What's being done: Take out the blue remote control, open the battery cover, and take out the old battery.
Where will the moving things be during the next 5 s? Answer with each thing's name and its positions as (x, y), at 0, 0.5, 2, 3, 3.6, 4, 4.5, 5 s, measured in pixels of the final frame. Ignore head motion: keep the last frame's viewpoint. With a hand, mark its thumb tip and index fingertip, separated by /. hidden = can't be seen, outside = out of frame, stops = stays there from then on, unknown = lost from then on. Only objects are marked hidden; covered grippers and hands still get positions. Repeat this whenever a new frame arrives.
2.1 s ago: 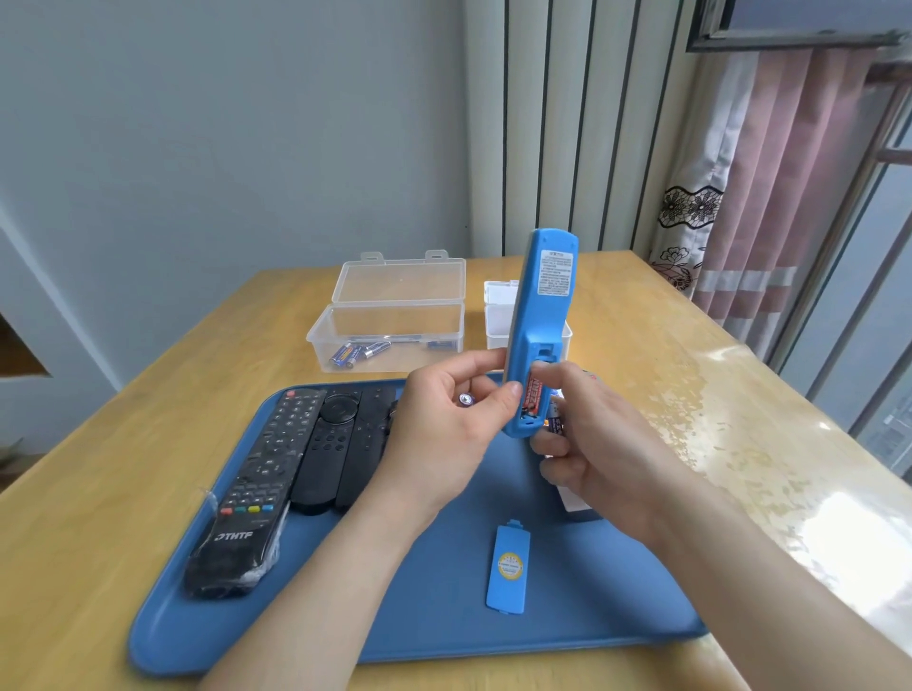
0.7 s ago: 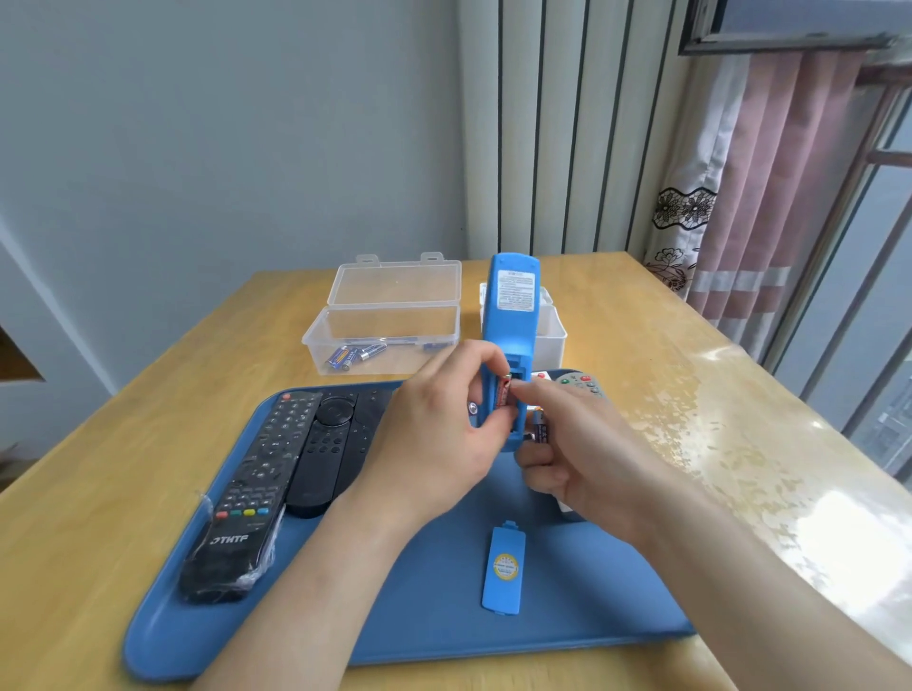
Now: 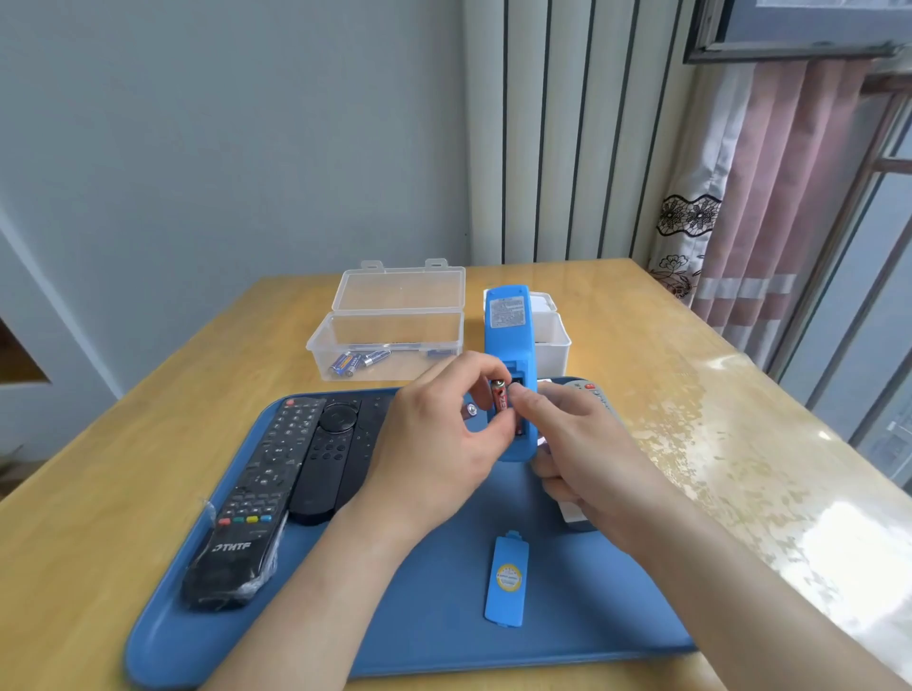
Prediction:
blue remote control: (510, 368) (586, 354) (527, 424) (497, 409) (495, 406) (498, 405) (497, 403) (515, 408)
red battery: (500, 395) (506, 308) hidden hidden hidden hidden hidden hidden
red battery: hidden (590, 371) (538, 379) (491, 382) (490, 380) (492, 377) (488, 372) (493, 331)
dark blue battery: (469, 410) hidden (469, 410) (439, 376) hidden hidden hidden (468, 368)
left hand: (514, 404)/(510, 386) (503, 296)/(502, 297) (538, 396)/(524, 408) (490, 354)/(504, 343) (493, 352)/(495, 337) (497, 351)/(494, 339) (488, 356)/(477, 351) (517, 345)/(527, 334)
right hand: (509, 387)/(504, 420) (578, 389)/(568, 394) (536, 361)/(516, 357) (508, 357)/(476, 358) (507, 368)/(477, 358) (509, 365)/(477, 355) (507, 365)/(477, 359) (527, 352)/(493, 351)

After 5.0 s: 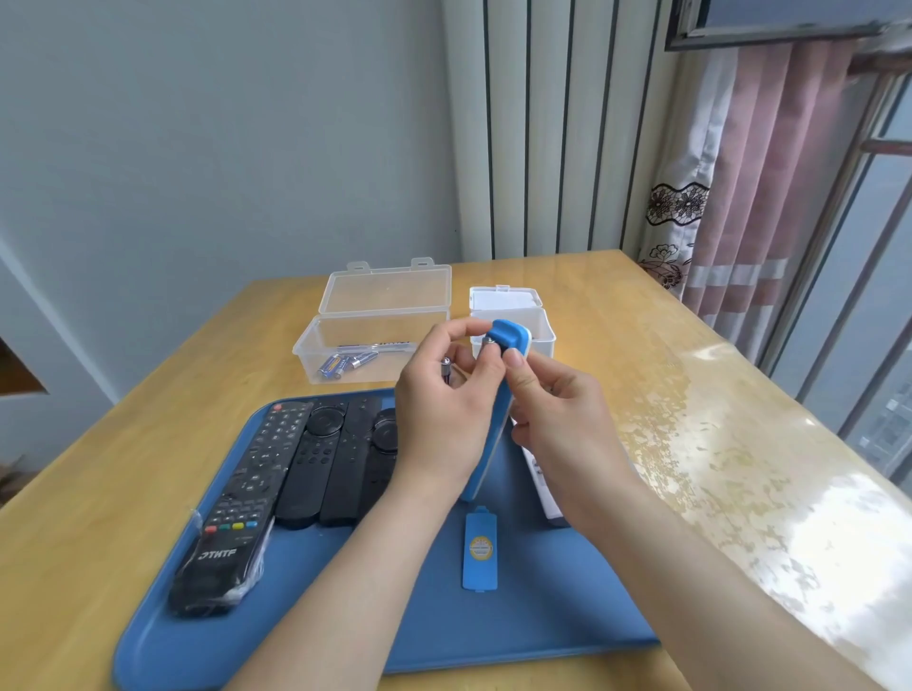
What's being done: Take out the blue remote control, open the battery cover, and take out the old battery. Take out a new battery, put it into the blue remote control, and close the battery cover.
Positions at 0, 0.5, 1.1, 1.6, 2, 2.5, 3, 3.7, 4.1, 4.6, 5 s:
blue remote control: (494, 407) (533, 403) (511, 414) (494, 421) (498, 428) (499, 419) (511, 411) (537, 404) (508, 421) (501, 426) (512, 420)
red battery: (473, 331) (478, 301) hidden hidden hidden hidden hidden hidden hidden hidden hidden
dark blue battery: hidden hidden (569, 403) (589, 339) (525, 374) (518, 364) (533, 350) (551, 339) (505, 357) (480, 355) (502, 346)
dark blue battery: (446, 369) hidden hidden (455, 414) (460, 418) (459, 411) (465, 413) (458, 375) (461, 352) (463, 352) (493, 363)
left hand: (495, 344)/(502, 333) (479, 291)/(466, 290) (514, 380)/(518, 415) (492, 384)/(491, 425) (497, 389)/(495, 425) (495, 383)/(498, 414) (508, 381)/(512, 409) (454, 380)/(490, 352) (487, 357)/(464, 350) (477, 357)/(460, 338) (462, 365)/(481, 329)
right hand: (504, 352)/(471, 352) (564, 343)/(535, 357) (544, 353)/(521, 358) (573, 334)/(579, 314) (521, 376)/(508, 356) (507, 376)/(509, 357) (519, 374)/(541, 308) (535, 359)/(515, 343) (512, 372)/(473, 351) (490, 368)/(459, 340) (500, 347)/(467, 340)

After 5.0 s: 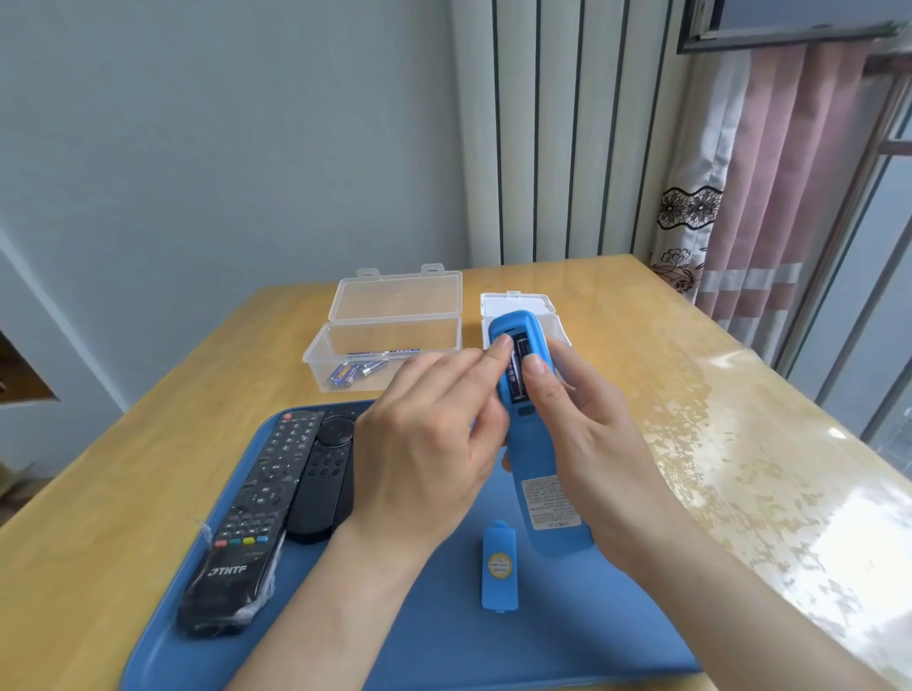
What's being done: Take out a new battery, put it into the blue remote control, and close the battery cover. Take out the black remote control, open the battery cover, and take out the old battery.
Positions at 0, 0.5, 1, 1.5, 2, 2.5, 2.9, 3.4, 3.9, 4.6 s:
blue remote control: (534, 433) (584, 432) (570, 441) (543, 487) (559, 383) (540, 394) (538, 397) (540, 392) (488, 401) (512, 455)
blue battery cover: (499, 567) (499, 567) (499, 454) (475, 400) (497, 411) (546, 435) (546, 442) (547, 446) hidden hidden
dark blue battery: (523, 356) (578, 350) (555, 369) (485, 439) (547, 416) hidden hidden hidden hidden hidden
dark blue battery: (513, 373) (564, 351) (541, 373) (480, 448) (562, 417) hidden hidden hidden hidden hidden
left hand: (481, 375)/(500, 338) (525, 475)/(526, 438) (503, 467)/(524, 425) (476, 389)/(508, 381) (501, 381)/(508, 364) (549, 408)/(549, 379) (551, 413)/(558, 376) (552, 415)/(547, 372) (503, 403)/(503, 383) (551, 519)/(517, 451)
right hand: (521, 357)/(486, 350) (566, 366)/(547, 362) (543, 409)/(518, 383) (522, 463)/(478, 417) (571, 353)/(526, 360) (557, 366)/(511, 377) (554, 368)/(507, 375) (556, 365)/(506, 373) (523, 405)/(485, 366) (537, 562)/(526, 423)

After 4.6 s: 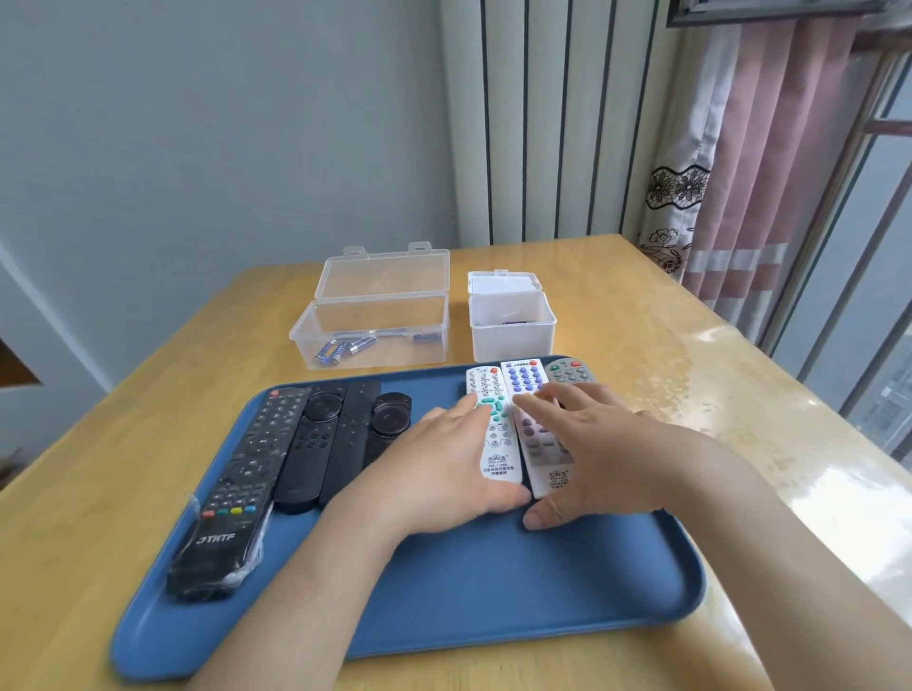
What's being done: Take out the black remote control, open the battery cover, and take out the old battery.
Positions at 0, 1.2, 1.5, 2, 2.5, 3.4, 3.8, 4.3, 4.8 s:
blue remote control: (494, 423) (484, 370) stops
rounded black remote control: (388, 425) (455, 354) (464, 374) (463, 389) (473, 390) (441, 371) (446, 373) stops
left hand: (533, 485)/(501, 423) (445, 343)/(454, 334) (453, 335)/(471, 369) (460, 366)/(487, 379) (468, 350)/(501, 360) (439, 327)/(466, 374) (452, 341)/(457, 393) (446, 334)/(477, 393) (441, 343)/(471, 369)
right hand: (518, 526)/(510, 396) (474, 354)/(435, 377) (462, 364)/(431, 389) (458, 393)/(432, 388) (471, 357)/(432, 374) (462, 363)/(425, 412) (461, 374)/(430, 423) (448, 373)/(434, 431) (444, 383)/(414, 424)

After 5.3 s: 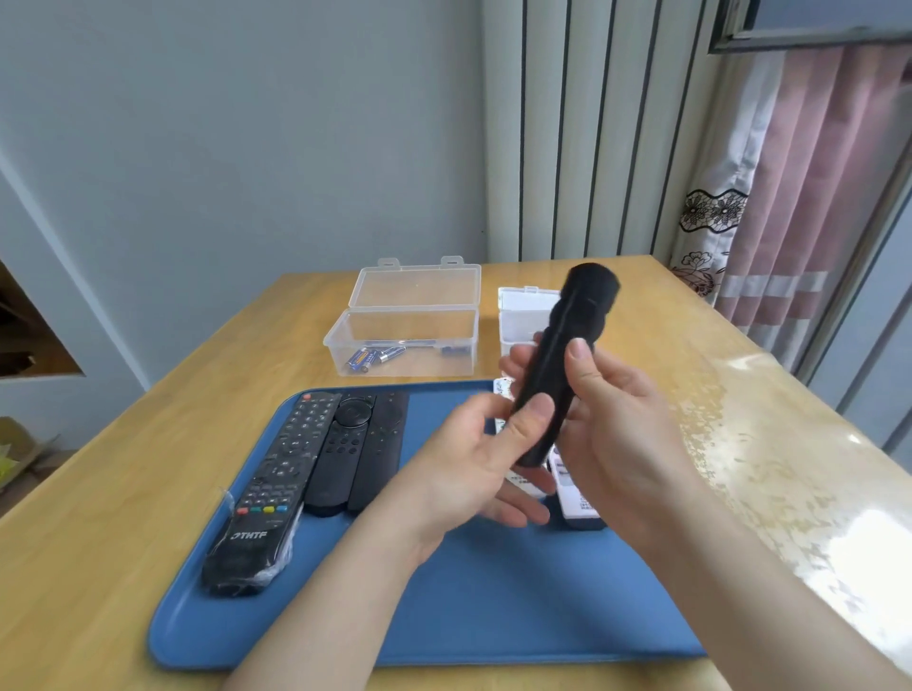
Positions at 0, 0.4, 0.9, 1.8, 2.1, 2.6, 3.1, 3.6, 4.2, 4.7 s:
rounded black remote control: (561, 363) (495, 413) (496, 440) (534, 400) (519, 377) (536, 382) (508, 356) (513, 350) (513, 353) (500, 364)
purple battery: hidden hidden hidden (504, 349) (524, 379) (561, 435) (532, 409) (530, 402) (532, 414) (533, 425)
purple battery: hidden hidden hidden (491, 355) (510, 383) (545, 436) (516, 412) (516, 404) (511, 401) (517, 423)
left hand: (557, 404)/(546, 420) (460, 357)/(469, 349) (488, 382)/(464, 343) (403, 481)/(481, 486) (471, 375)/(482, 356) (518, 402)/(547, 409) (492, 384)/(493, 348) (520, 422)/(518, 386) (532, 408)/(520, 385) (489, 369)/(509, 374)
right hand: (564, 346)/(527, 353) (497, 424)/(489, 396) (473, 410)/(465, 432) (529, 411)/(519, 371) (534, 371)/(538, 347) (550, 364)/(515, 373) (525, 414)/(480, 353) (531, 383)/(493, 349) (520, 385)/(499, 340) (521, 409)/(473, 382)

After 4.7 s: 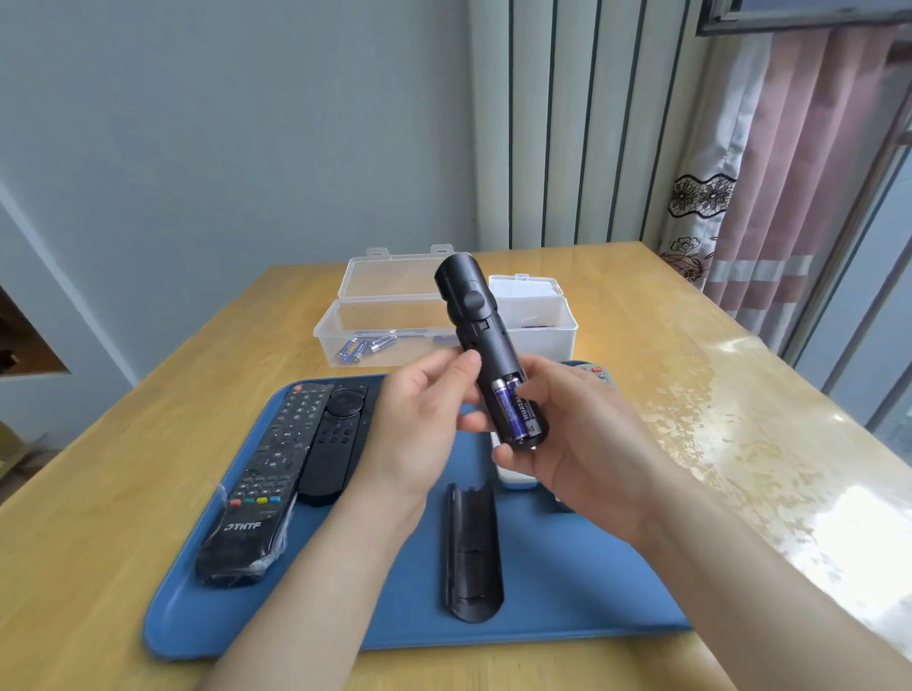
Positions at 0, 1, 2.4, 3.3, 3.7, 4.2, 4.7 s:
rounded black remote control: (490, 350) (509, 368) (562, 435) (542, 383) (486, 350) (472, 358) (466, 351)
purple battery: (524, 410) (556, 341) (567, 380) (446, 385) (440, 385) (433, 385) (426, 384)
purple battery: (509, 409) (564, 354) (581, 384) (600, 335) (551, 362) (490, 395) (488, 390)
left hand: (479, 356)/(499, 360) (518, 379)/(513, 337) (587, 436)/(567, 318) (493, 389)/(491, 394) (443, 341)/(458, 369) (480, 354)/(465, 300) (469, 350)/(490, 365)
right hand: (512, 395)/(464, 369) (517, 351)/(515, 359) (569, 358)/(535, 371) (559, 345)/(556, 310) (518, 375)/(536, 359) (490, 401)/(475, 367) (495, 407)/(474, 362)

